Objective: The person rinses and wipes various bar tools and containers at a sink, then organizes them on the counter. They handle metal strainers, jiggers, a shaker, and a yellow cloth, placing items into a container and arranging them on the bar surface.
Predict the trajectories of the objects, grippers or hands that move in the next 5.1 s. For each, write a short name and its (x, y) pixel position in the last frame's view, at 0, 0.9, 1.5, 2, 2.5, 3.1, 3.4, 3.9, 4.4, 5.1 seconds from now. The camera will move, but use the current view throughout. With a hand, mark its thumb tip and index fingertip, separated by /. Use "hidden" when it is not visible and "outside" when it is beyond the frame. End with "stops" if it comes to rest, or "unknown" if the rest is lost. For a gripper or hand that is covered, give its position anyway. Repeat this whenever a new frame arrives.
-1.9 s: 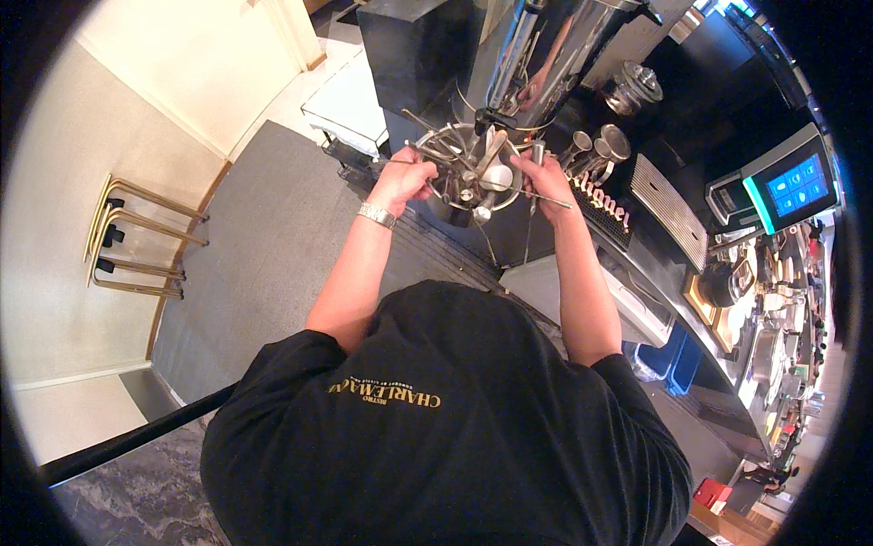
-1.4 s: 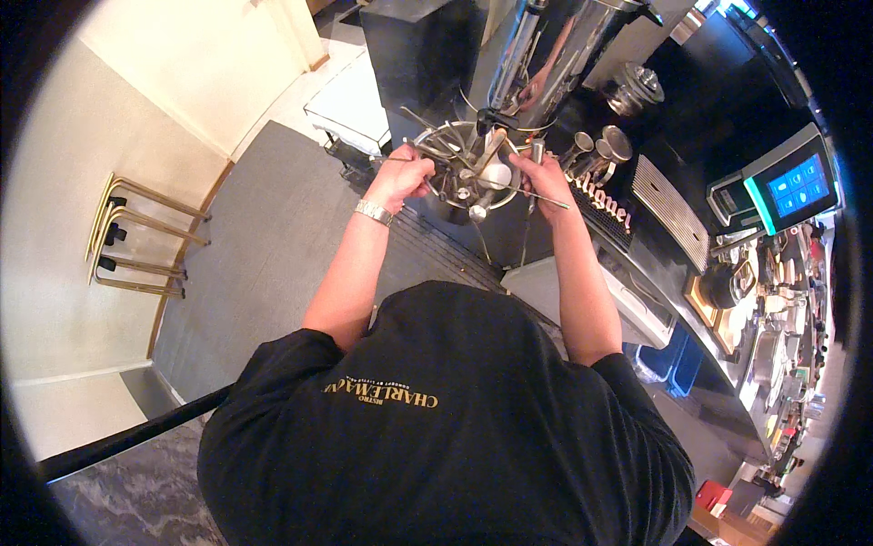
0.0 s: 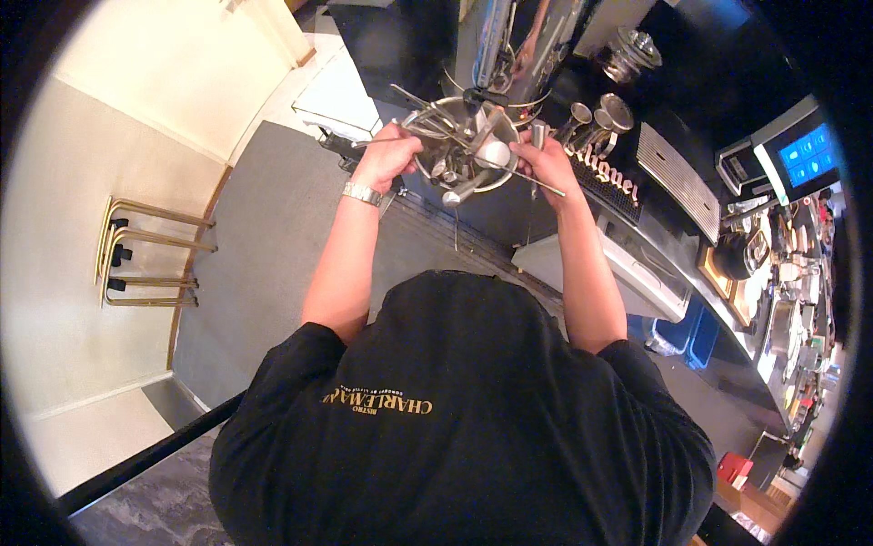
right hand: (513, 145)/(517, 148) (517, 141)/(523, 142) (517, 136)/(524, 137) (515, 138)/(521, 138) (518, 136)/(524, 138) (521, 126)/(527, 135) (524, 123)/(531, 136) (524, 125)/(530, 139) (521, 140)/(523, 138) (517, 151)/(518, 150)

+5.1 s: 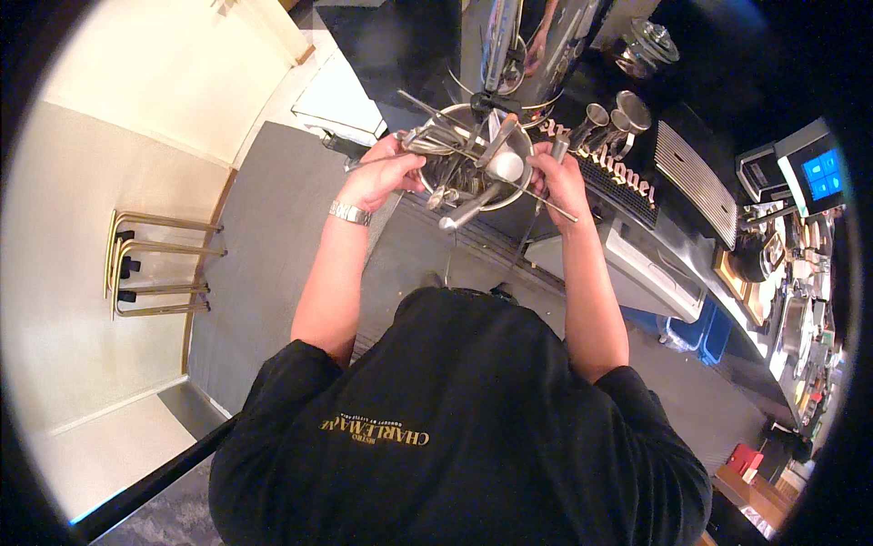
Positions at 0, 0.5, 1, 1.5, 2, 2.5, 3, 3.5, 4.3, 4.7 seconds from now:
steel-handled knife: (543, 194) (547, 192) (555, 181) (559, 178) stops
right hand: (531, 157)/(532, 156) (533, 145)/(535, 157) (530, 117)/(538, 156) (526, 108)/(539, 144) (527, 109)/(538, 143) (526, 111)/(535, 138) stops

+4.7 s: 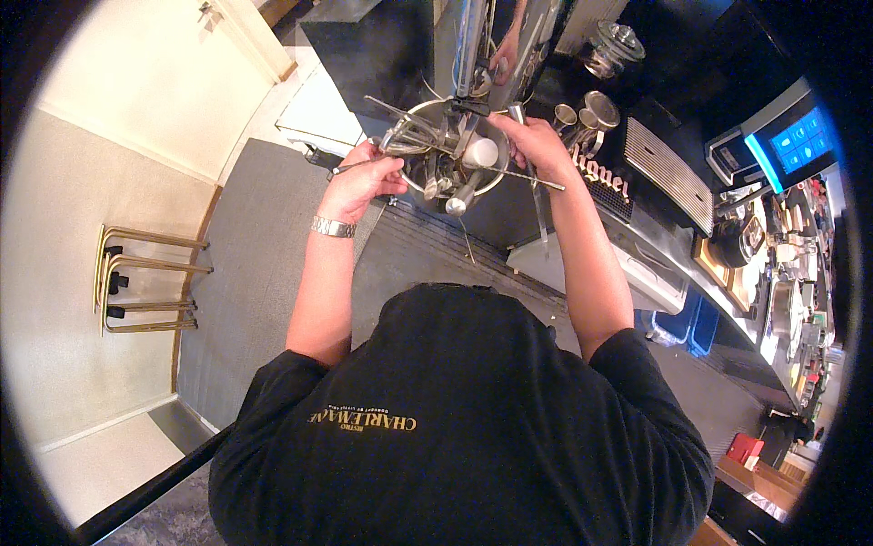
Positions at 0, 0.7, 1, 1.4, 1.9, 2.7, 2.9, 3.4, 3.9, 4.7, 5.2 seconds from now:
steel container of bar tools: (453, 152) (453, 150) (454, 150) (452, 150) (452, 150) (449, 159) (450, 159) (447, 157) (439, 153) (661, 340) (704, 442)
steel-handled knife: (532, 176) (534, 175) (534, 175) (533, 176) (533, 175) (527, 184) (525, 177) (534, 182) (600, 271) (659, 386) (685, 476)
left hand: (403, 159)/(396, 154) (403, 159)/(397, 154) (404, 160)/(399, 152) (402, 160)/(398, 152) (402, 159)/(396, 153) (401, 163)/(396, 153) (401, 166)/(399, 156) (397, 164)/(395, 158) (379, 166)/(379, 150) (634, 315)/(640, 301) (709, 421)/(711, 417)
right hand: (492, 117)/(506, 139) (492, 117)/(502, 137) (492, 117)/(504, 138) (492, 119)/(494, 131) (492, 119)/(497, 137) (495, 142)/(501, 153) (495, 138)/(502, 153) (485, 121)/(500, 148) (467, 116)/(480, 145) (676, 359)/(671, 353) (695, 466)/(692, 464)

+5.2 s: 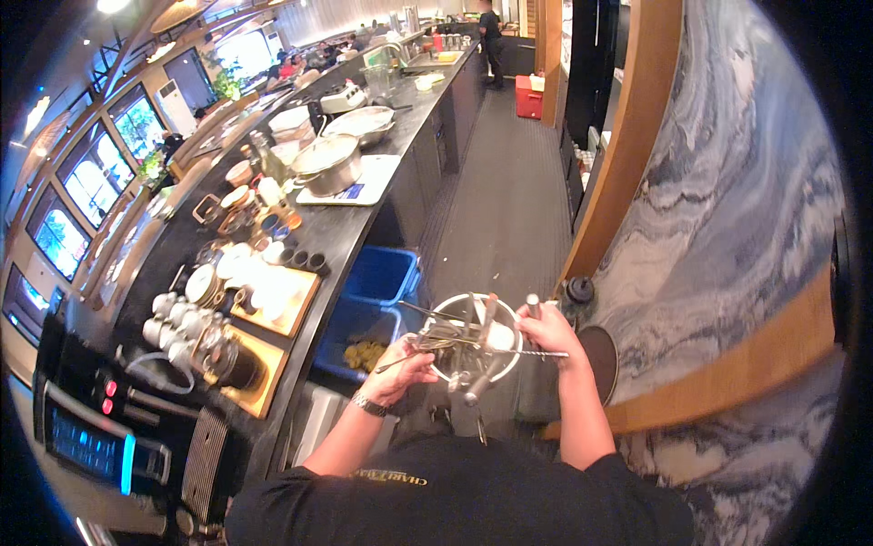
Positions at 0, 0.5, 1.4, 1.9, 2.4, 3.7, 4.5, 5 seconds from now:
steel container of bar tools: (472, 341) (521, 193) (489, 82) (445, 52) (390, 64) (358, 88) stops
steel-handled knife: (536, 334) (568, 213) (518, 85) (464, 52) (397, 60) (359, 45) (449, 59) (435, 76)
small round white lid: hidden hidden hidden (359, 92) (359, 92) (359, 92) (405, 81) (443, 52)
left hand: (434, 357)/(434, 342) (495, 190)/(495, 190) (478, 85)/(476, 86) (439, 59)/(436, 60) (390, 69)/(387, 71) (374, 91)/(371, 93) (406, 83)/(404, 85) (446, 54)/(445, 54)
right hand: (518, 323)/(517, 327) (557, 198)/(558, 200) (510, 81)/(509, 82) (455, 51)/(453, 52) (383, 61)/(383, 63) (363, 48)/(361, 48) (446, 59)/(445, 61) (436, 80)/(435, 79)

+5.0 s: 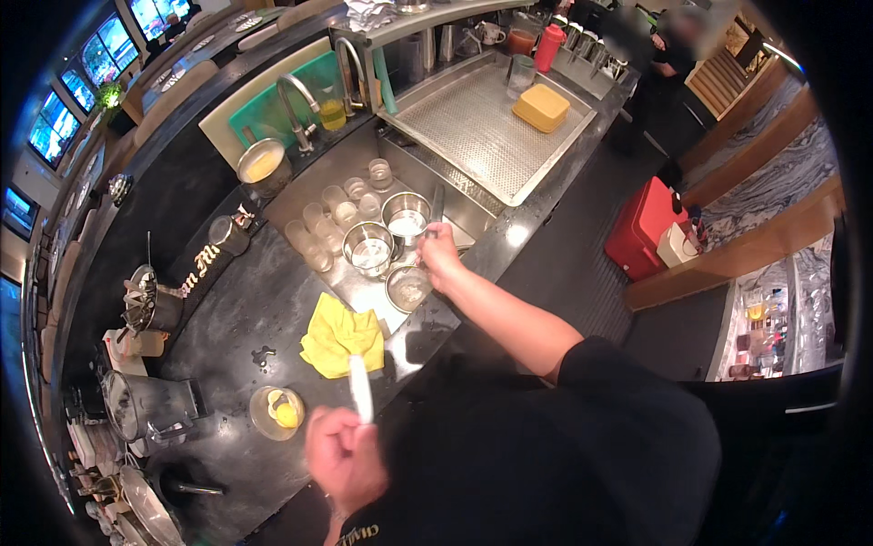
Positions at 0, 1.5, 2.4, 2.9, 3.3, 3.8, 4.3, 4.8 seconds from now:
steel-handled knife: (435, 218) (416, 190) (375, 173) (374, 156) (382, 147) (393, 143) (401, 139) (401, 139)
small round white lid: (360, 389) (374, 250) (303, 344) (305, 313) stops
left hand: (360, 421)/(352, 422) (344, 263)/(359, 252) (283, 359)/(290, 345) (284, 329)/(292, 314) (292, 321)/(294, 305) (289, 323)/(288, 307) (277, 316)/(284, 302) (287, 323)/(292, 312)
right hand: (420, 247)/(428, 230) (391, 199)/(385, 217) (363, 178)/(356, 194) (354, 159)/(352, 172) (358, 160)/(363, 159) (391, 149)/(389, 150) (412, 145)/(400, 158) (428, 158)/(418, 164)

